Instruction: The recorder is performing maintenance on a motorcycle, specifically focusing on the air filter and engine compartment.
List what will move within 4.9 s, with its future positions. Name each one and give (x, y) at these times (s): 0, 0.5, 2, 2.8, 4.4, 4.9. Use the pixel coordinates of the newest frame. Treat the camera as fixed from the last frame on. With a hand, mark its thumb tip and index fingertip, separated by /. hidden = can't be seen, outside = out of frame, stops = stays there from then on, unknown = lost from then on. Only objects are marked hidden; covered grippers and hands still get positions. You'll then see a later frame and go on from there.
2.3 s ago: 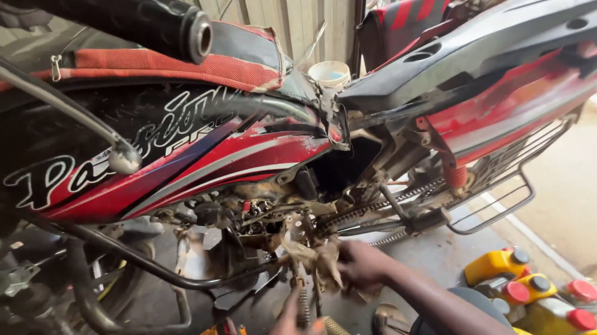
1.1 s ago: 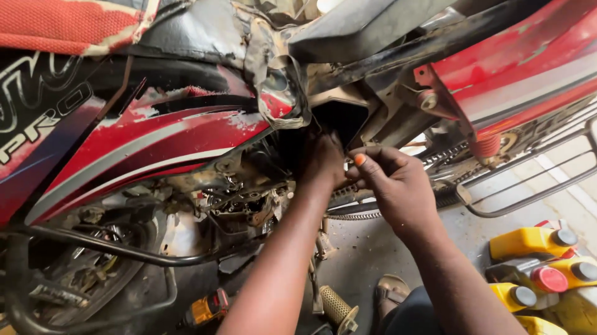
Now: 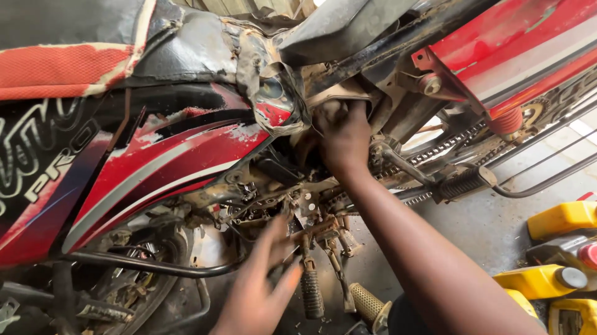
dirty beige cloth rag: (327, 115) (321, 112) (276, 137) (323, 206) (284, 152) (251, 146)
left hand: (297, 266)/(276, 218) (273, 322)/(272, 304) outside/(292, 326) outside/(287, 324) outside/(287, 327) unknown
right hand: (313, 123)/(326, 112) (296, 127)/(293, 112) (272, 131)/(269, 123) (305, 165)/(307, 165) (292, 122)/(293, 118) (259, 154)/(264, 133)

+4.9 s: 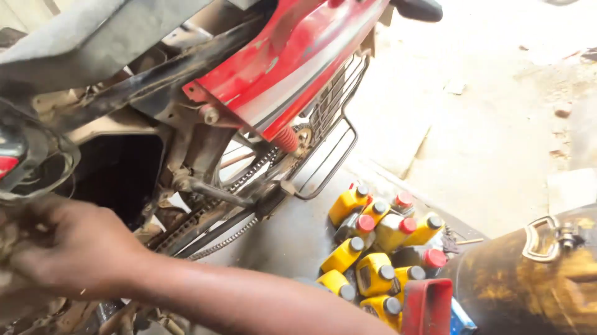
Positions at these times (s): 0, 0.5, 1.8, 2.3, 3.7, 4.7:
dirty beige cloth rag: (13, 244) (98, 320) hidden hidden hidden hidden
right hand: (28, 250)/(38, 220) (58, 283)/(55, 265) outside/(6, 222) (25, 220)/(34, 203) (21, 223)/(32, 211) (51, 279)/(35, 202)

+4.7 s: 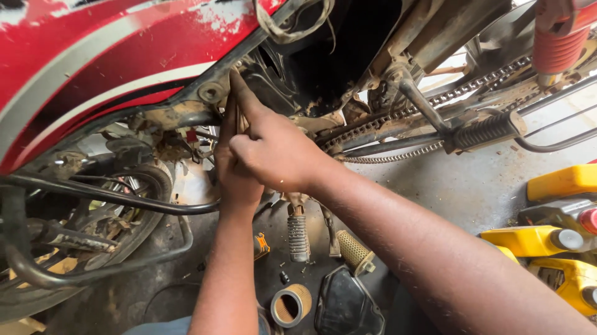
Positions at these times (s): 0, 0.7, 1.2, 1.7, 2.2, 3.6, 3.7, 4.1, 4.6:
dirty beige cloth rag: hidden (250, 214) (278, 230) (351, 128) (355, 156) (357, 152) (358, 152) (357, 158) (356, 159)
left hand: (245, 126)/(232, 88) (223, 179)/(227, 163) (211, 238)/(214, 218) (248, 268)/(260, 240) (236, 283)/(244, 264) (249, 275)/(258, 259) (249, 276)/(259, 260) (252, 275)/(261, 260) (256, 267)/(265, 254)
right hand: (239, 141)/(240, 63) (253, 192)/(256, 168) (263, 212)/(249, 192) (339, 113)/(349, 104) (317, 107)/(329, 104) (323, 89)/(328, 90) (323, 92)/(329, 91) (317, 101)/(325, 100) (313, 99)/(319, 101)

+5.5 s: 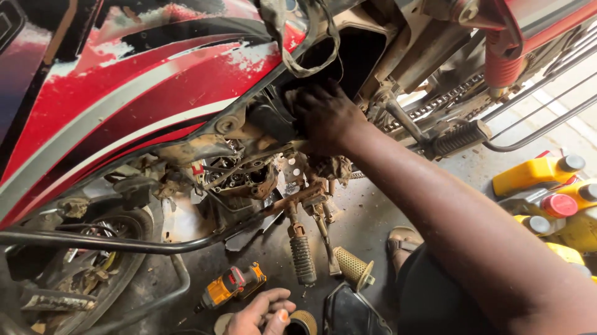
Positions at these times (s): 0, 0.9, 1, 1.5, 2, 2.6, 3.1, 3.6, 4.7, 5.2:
dirty beige cloth rag: (322, 158) (311, 142) (306, 145) (291, 162) (336, 133) (320, 118) (385, 219) (345, 170) (246, 316) (282, 232)
gold perforated metal air filter holder: (353, 267) (353, 267) (353, 267) (353, 267) (353, 267) (353, 267) (372, 279) (386, 289) hidden hidden
left hand: (282, 308)/(282, 290) (306, 303)/(306, 286) (304, 303)/(304, 285) (303, 304)/(302, 286) (286, 297)/(283, 280) (355, 303)/(350, 290) (371, 277)/(369, 264) (386, 294)/(381, 276) unknown
right hand: (299, 136)/(298, 95) (308, 141)/(306, 128) (304, 139)/(303, 125) (286, 151)/(288, 146) (325, 107)/(325, 98) (326, 128)/(319, 111) (362, 168)/(364, 161) (358, 173)/(353, 161) (260, 331)/(243, 324) (292, 218)/(277, 203)

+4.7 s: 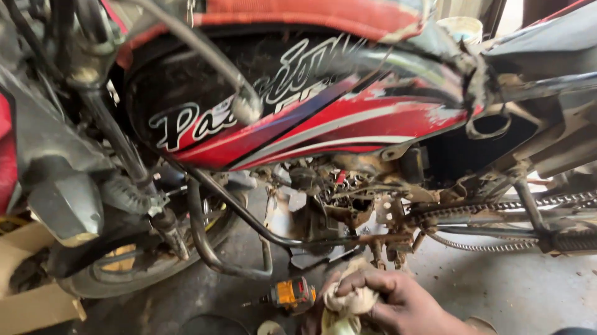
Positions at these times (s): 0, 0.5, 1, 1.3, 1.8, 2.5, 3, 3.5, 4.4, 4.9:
dirty beige cloth rag: (349, 293) (382, 247) (335, 295) (344, 294) (344, 299) (366, 323) (384, 281) (364, 316) (395, 275) (360, 284)
gold perforated metal air filter holder: hidden hidden hidden (350, 333) (348, 334) (336, 289) (326, 286) (332, 301) (336, 306) (346, 307)
right hand: (357, 308)/(344, 298) (394, 239)/(384, 224) (337, 307)/(335, 296) (350, 306)/(351, 289) (351, 304)/(337, 285) (378, 300)/(366, 294) (400, 274)/(390, 260) (358, 314)/(347, 305) (412, 258)/(397, 238) (362, 296)/(355, 278)

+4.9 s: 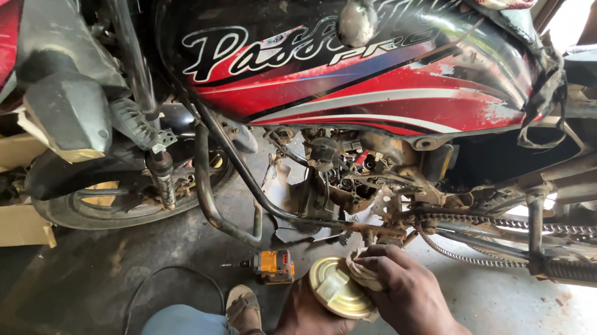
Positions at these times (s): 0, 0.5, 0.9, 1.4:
dirty beige cloth rag: (364, 270) (349, 261) (382, 256) (391, 278)
gold perforated metal air filter holder: (340, 288) (349, 302) (342, 291) (319, 265)
left hand: (359, 313)/(349, 269) (346, 303)/(343, 264) (348, 316)/(354, 287) (339, 296)/(326, 254)
right hand: (362, 282)/(360, 263) (373, 276)/(359, 255) (400, 252)/(387, 243) (391, 257)/(383, 249)

